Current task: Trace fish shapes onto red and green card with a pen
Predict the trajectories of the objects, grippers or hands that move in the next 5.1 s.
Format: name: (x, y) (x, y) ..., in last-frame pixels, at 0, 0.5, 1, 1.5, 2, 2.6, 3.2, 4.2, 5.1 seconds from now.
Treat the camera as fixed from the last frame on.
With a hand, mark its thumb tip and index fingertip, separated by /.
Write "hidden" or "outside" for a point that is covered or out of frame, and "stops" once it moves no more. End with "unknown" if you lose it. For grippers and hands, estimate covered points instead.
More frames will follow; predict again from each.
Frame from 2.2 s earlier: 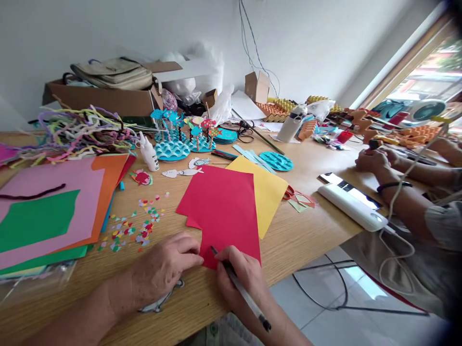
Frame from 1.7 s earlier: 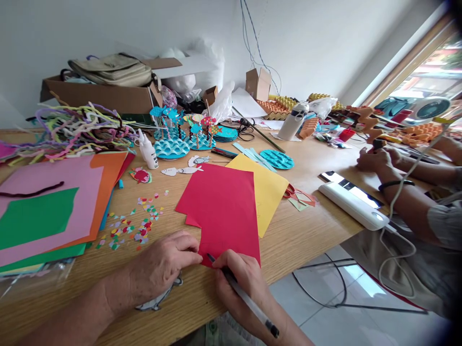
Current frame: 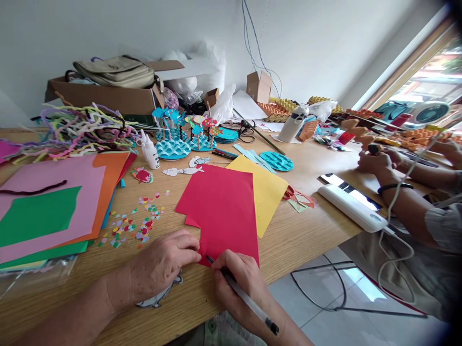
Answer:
clear pen with black ends: (242, 294) (242, 284) (241, 285) (243, 293) (243, 289) (240, 281) (242, 282) stops
right hand: (222, 271)/(215, 276) (224, 260)/(218, 265) (223, 261)/(217, 266) (224, 273)/(216, 276) (223, 269)/(215, 275) (224, 258)/(217, 261) (223, 259)/(218, 264) (223, 266)/(216, 270) (224, 262)/(218, 267)

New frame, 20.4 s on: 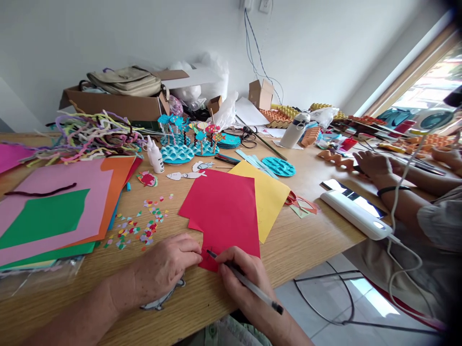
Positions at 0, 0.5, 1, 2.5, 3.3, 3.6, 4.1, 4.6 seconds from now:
clear pen with black ends: (244, 281) (241, 281) (238, 280) (280, 290) (263, 277) (259, 277) (256, 279) (255, 279)
left hand: (182, 262)/(205, 270) (185, 260)/(205, 269) (187, 261)/(205, 269) (188, 261)/(205, 270) (195, 268)/(218, 272) (201, 265)/(222, 270) stops
right hand: (223, 267)/(216, 271) (224, 269)/(217, 270) (220, 266)/(214, 269) (252, 265)/(246, 268) (242, 262)/(236, 267) (239, 263)/(235, 267) (238, 264)/(230, 267) (239, 265)/(230, 267)

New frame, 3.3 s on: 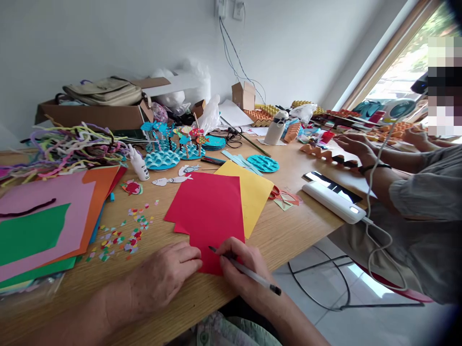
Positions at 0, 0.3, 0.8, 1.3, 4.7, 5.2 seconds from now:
clear pen with black ends: (244, 270) (241, 271) (238, 272) (238, 273) (236, 261) (234, 264)
left hand: (180, 270)/(203, 271) (186, 267)/(207, 269) (186, 270)/(208, 268) (185, 270)/(208, 268) (196, 269)/(201, 268) unknown

